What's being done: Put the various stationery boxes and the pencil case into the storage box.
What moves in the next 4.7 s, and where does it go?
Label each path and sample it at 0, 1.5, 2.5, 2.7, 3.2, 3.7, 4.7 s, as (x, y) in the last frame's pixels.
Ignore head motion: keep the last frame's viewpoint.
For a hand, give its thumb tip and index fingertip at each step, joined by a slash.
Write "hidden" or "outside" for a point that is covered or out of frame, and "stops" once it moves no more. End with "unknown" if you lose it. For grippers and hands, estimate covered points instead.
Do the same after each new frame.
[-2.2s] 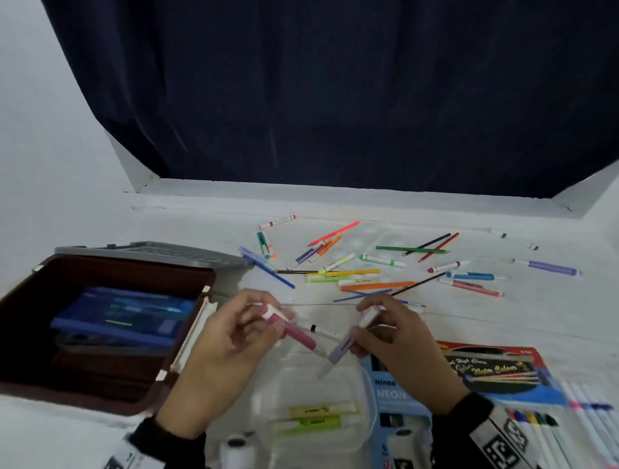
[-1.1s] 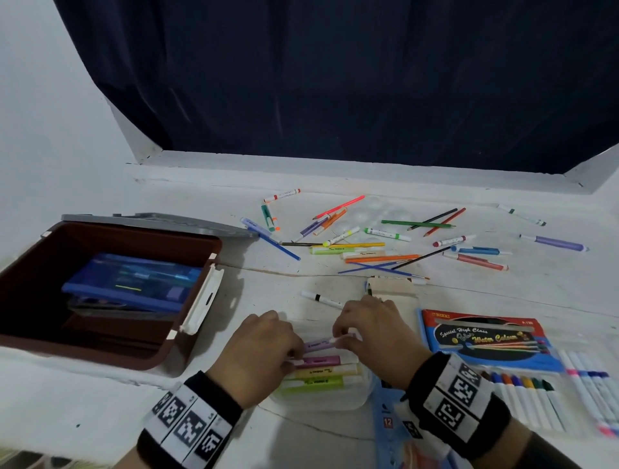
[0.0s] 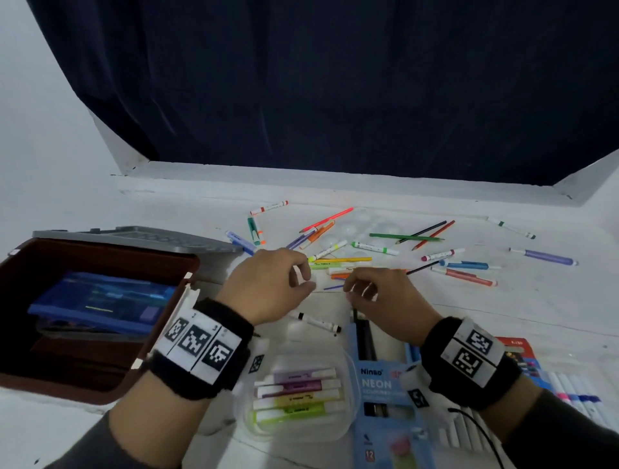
lime green highlighter: (327, 265) (320, 245) (261, 332) (250, 343) (233, 364) (251, 373) (253, 340)
beige highlighter: (341, 271) (352, 225) (317, 332) (311, 348) (288, 366) stops
left hand: (317, 281)/(309, 280) (318, 234)/(323, 231) (244, 302)/(250, 315) (225, 308)/(238, 327) (225, 326)/(236, 323) (252, 383)/(253, 370) (257, 346)/(257, 331)
right hand: (350, 295)/(347, 296) (356, 231)/(363, 235) (324, 339)/(311, 326) (316, 348)/(304, 335) (301, 356)/(293, 357) (313, 366)/(298, 363) (312, 358)/(306, 364)

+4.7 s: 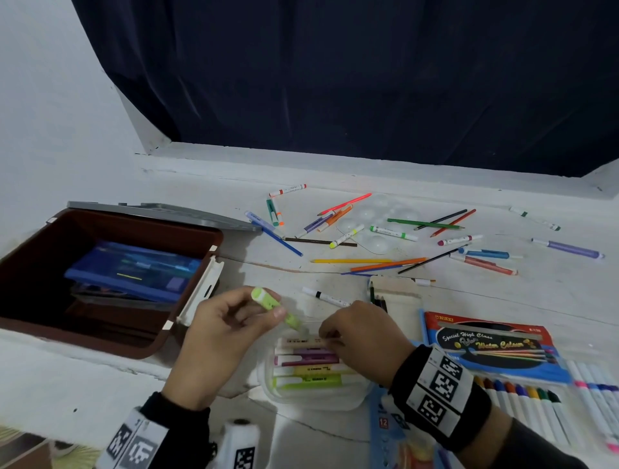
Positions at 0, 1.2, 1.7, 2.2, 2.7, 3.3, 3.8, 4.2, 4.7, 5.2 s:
lime green highlighter: (278, 309) (343, 357) (332, 354) (333, 357) (337, 358) (319, 354) stops
beige highlighter: (304, 342) hidden hidden hidden hidden hidden (323, 338) (317, 342) stops
left hand: (281, 315)/(281, 302) (342, 354)/(345, 350) (343, 349)/(335, 326) (341, 354)/(334, 333) (338, 355)/(334, 334) (355, 315)/(352, 304) (296, 325)/(305, 308) (300, 352)/(301, 332) (297, 346)/(300, 337) (294, 346)/(294, 338)
right hand: (330, 334)/(323, 340) (344, 337)/(335, 336) (342, 340)/(337, 338) (340, 342)/(336, 337) (340, 344)/(335, 334) (364, 321)/(358, 313) (351, 331)/(341, 317) (341, 341)/(331, 326) (332, 348)/(328, 338) (333, 354)/(333, 340)

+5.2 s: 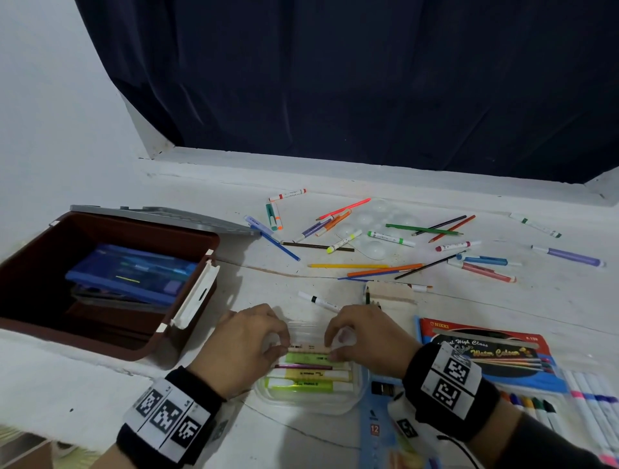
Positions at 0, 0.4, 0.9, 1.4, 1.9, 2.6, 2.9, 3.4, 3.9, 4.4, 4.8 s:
lavender highlighter: (258, 224) (258, 224) (258, 224) (258, 224) (259, 224) (306, 219) (265, 240) (254, 258) (286, 249) (282, 265) (245, 316)
white marker with yellow cap: (344, 242) (344, 242) (344, 242) (344, 242) (342, 249) (353, 248) (345, 245) (355, 270) stops
orange highlighter: (336, 222) (336, 222) (336, 222) (336, 222) (336, 222) (336, 222) (336, 222) (337, 235) (340, 252) (343, 274) (356, 301)
left hand: (287, 351)/(287, 342) (292, 352)/(296, 332) (319, 244)/(314, 241) (286, 236)/(285, 228) (289, 232)/(293, 230) (323, 215)/(318, 219) (266, 196)/(275, 201) (248, 230)/(266, 228) (286, 249)/(291, 237) (275, 274)/(290, 253) (260, 328)/(254, 316)
right hand: (326, 359)/(327, 345) (325, 358)/(326, 345) (338, 284)/(339, 278) (345, 230)/(343, 227) (352, 236)/(344, 239) (362, 243)/(357, 243) (353, 245)/(351, 245) (334, 228)/(320, 222) (339, 227)/(320, 215) (353, 273)/(334, 264) (345, 302)/(349, 291)

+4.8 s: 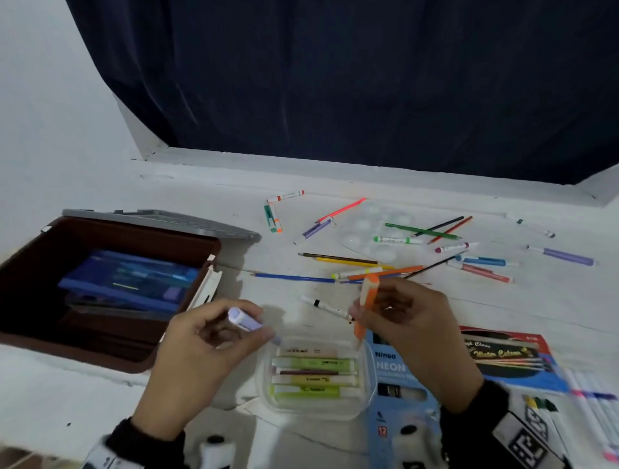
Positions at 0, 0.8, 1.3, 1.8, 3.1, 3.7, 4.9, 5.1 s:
lavender highlighter: (251, 324) (244, 364) (270, 389) (314, 391) (323, 393) (329, 389) hidden hidden
orange highlighter: (366, 308) (297, 381) (297, 377) (318, 379) stops
left hand: (269, 337)/(263, 324) (244, 375)/(263, 351) (272, 403)/(281, 383) (319, 401)/(321, 384) (323, 393)/(323, 378) (331, 396)/(321, 373) (478, 271)/(469, 258) (465, 271)/(463, 261)
right hand: (355, 309)/(358, 297) (312, 379)/(306, 376) (317, 390)/(320, 392) (349, 361)/(339, 332) (338, 389)/(338, 377) (341, 372)/(333, 358) (508, 258)/(492, 243) (501, 257)/(487, 260)

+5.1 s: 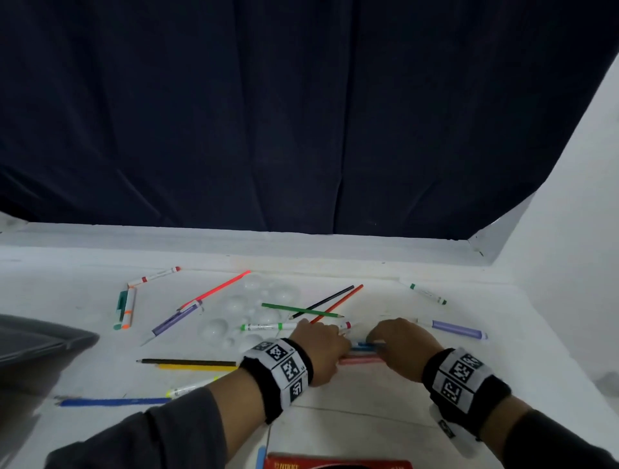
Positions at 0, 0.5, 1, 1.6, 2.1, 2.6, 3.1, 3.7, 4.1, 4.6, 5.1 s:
coral pink highlighter: (360, 361) (346, 355) (145, 428) outside outside outside outside outside outside outside outside
blue highlighter: (364, 347) (364, 341) (244, 401) outside outside outside outside outside outside outside outside
left hand: (335, 364)/(339, 348) (316, 351)/(319, 352) (85, 423)/(120, 421) outside outside outside outside outside outside outside (69, 337)/(72, 326)
right hand: (377, 341)/(369, 342) (384, 352)/(370, 347) (237, 418)/(234, 388) outside outside outside outside outside outside outside (148, 397)/(131, 401)

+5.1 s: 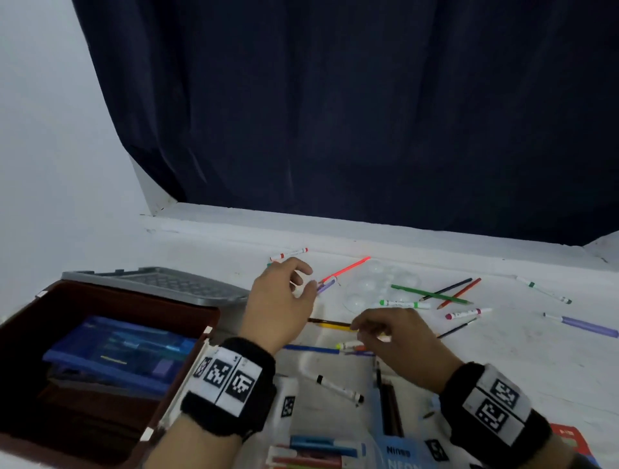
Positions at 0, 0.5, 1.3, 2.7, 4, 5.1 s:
teal green highlighter: (271, 269) (271, 261) (295, 279) outside hidden outside
purple highlighter: (326, 286) (317, 286) (330, 279) (345, 458) hidden outside
left hand: (315, 280)/(314, 272) (286, 273)/(278, 268) (297, 286)/(290, 276) outside outside/(382, 446) (533, 407)/(527, 399)
right hand: (362, 335)/(352, 335) (337, 285)/(325, 274) (348, 275)/(343, 276) (374, 465)/(360, 455) (423, 457)/(408, 441) (593, 338)/(567, 319)

